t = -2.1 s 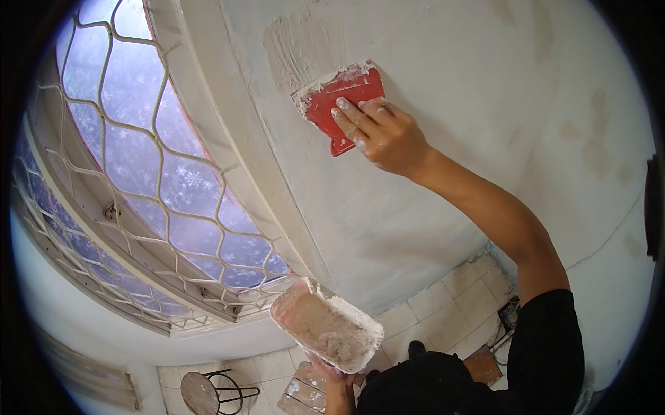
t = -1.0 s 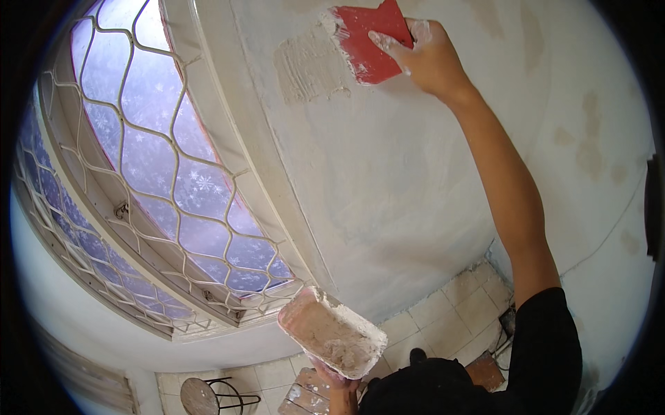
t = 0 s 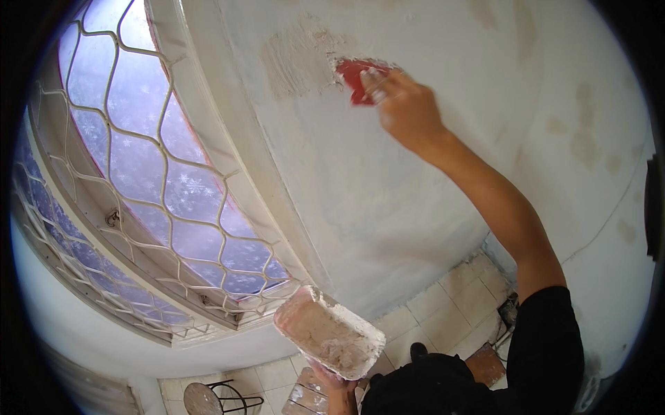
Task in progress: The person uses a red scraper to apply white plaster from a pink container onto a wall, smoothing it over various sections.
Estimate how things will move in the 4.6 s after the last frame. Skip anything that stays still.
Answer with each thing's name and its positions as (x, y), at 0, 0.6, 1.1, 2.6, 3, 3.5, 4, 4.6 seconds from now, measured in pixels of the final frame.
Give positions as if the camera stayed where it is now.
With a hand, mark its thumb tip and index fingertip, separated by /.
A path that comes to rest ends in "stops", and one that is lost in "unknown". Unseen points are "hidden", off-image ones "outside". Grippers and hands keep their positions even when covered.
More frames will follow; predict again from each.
red scraper: (366, 81) (334, 24) (321, 116) (298, 117) (302, 45) (332, 10) (302, 122) (332, 88)
right hand: (381, 96)/(369, 75) (347, 39)/(350, 32) (347, 122)/(331, 110) (317, 123)/(306, 110) (312, 59)/(300, 39) (342, 24)/(340, 18) (323, 124)/(306, 109) (342, 101)/(330, 80)

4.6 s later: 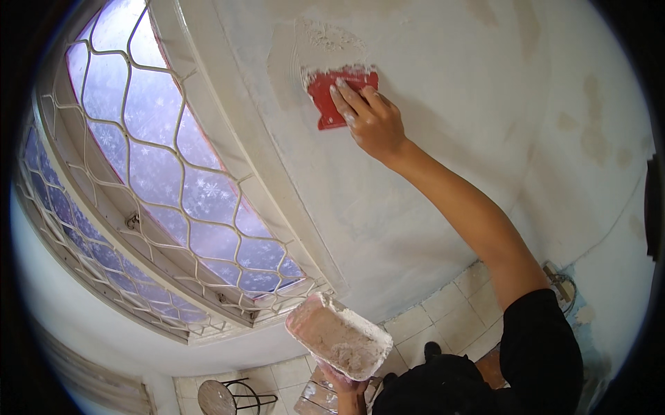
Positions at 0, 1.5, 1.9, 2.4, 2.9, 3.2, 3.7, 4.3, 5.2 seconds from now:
red scraper: (341, 95) (311, 103) (311, 18) (300, 79) (318, 114) (292, 58) (292, 39) (328, 57) (373, 78)
right hand: (351, 107)/(338, 87) (317, 118)/(309, 100) (329, 33)/(322, 21) (320, 89)/(308, 79) (338, 105)/(326, 101) (318, 63)/(301, 56) (321, 46)/(305, 39) (346, 72)/(327, 59) (376, 73)/(377, 76)

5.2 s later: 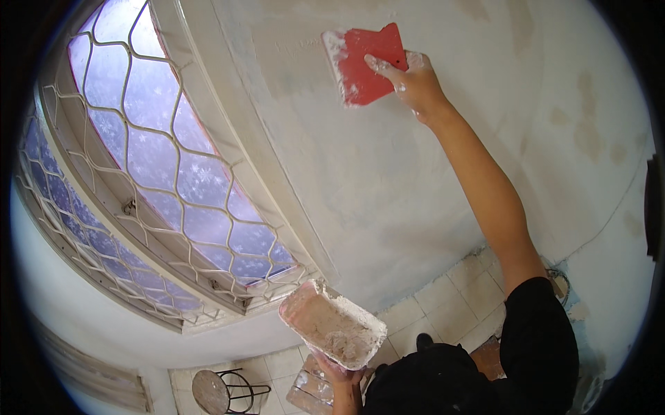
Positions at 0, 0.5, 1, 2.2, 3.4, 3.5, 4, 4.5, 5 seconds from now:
red scraper: (367, 65) (319, 44) (323, 44) (310, 75) (316, 112) (333, 147) (317, 80) (315, 27) (316, 140)
right hand: (370, 60)/(371, 63) (327, 70)/(327, 59) (339, 66)/(330, 44) (336, 91)/(314, 71) (331, 114)/(311, 108) (345, 147)/(327, 142) (331, 93)/(312, 77) (337, 38)/(321, 24) (336, 135)/(321, 126)

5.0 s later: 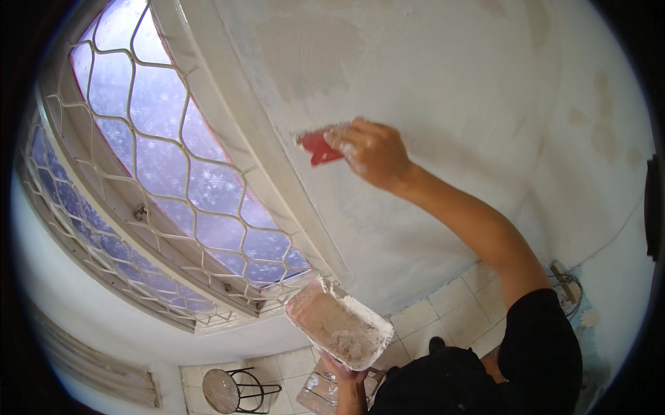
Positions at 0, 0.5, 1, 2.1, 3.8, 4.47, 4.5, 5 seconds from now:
red scraper: (324, 144) (319, 126) (324, 90) (309, 44) (310, 162) (323, 169) (319, 168) (315, 148)
right hand: (344, 139)/(329, 130) (333, 129)/(316, 118) (343, 97)/(327, 83) (337, 56)/(329, 46) (316, 157)/(315, 151) (330, 168)/(328, 162) (331, 159)/(329, 154) (323, 149)/(321, 141)

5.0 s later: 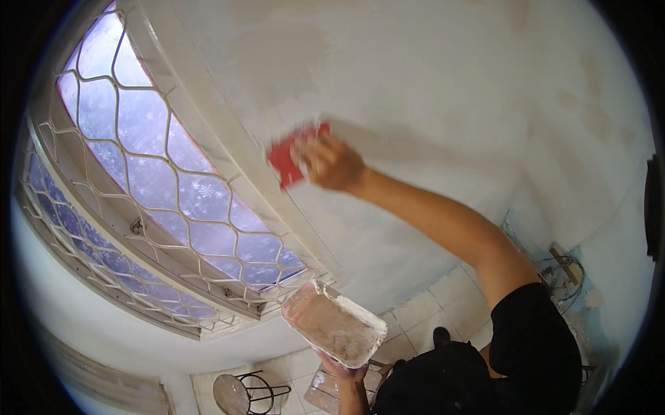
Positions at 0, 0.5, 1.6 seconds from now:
red scraper: (296, 154) (441, 249) (441, 226)
pink plaster container: (335, 324) (337, 323) (391, 287)
left hand: (313, 345)/(334, 321) (314, 342)/(334, 319) (363, 307)/(375, 288)
right hand: (304, 154)/(301, 146) (441, 249)/(443, 248) (443, 228)/(445, 210)

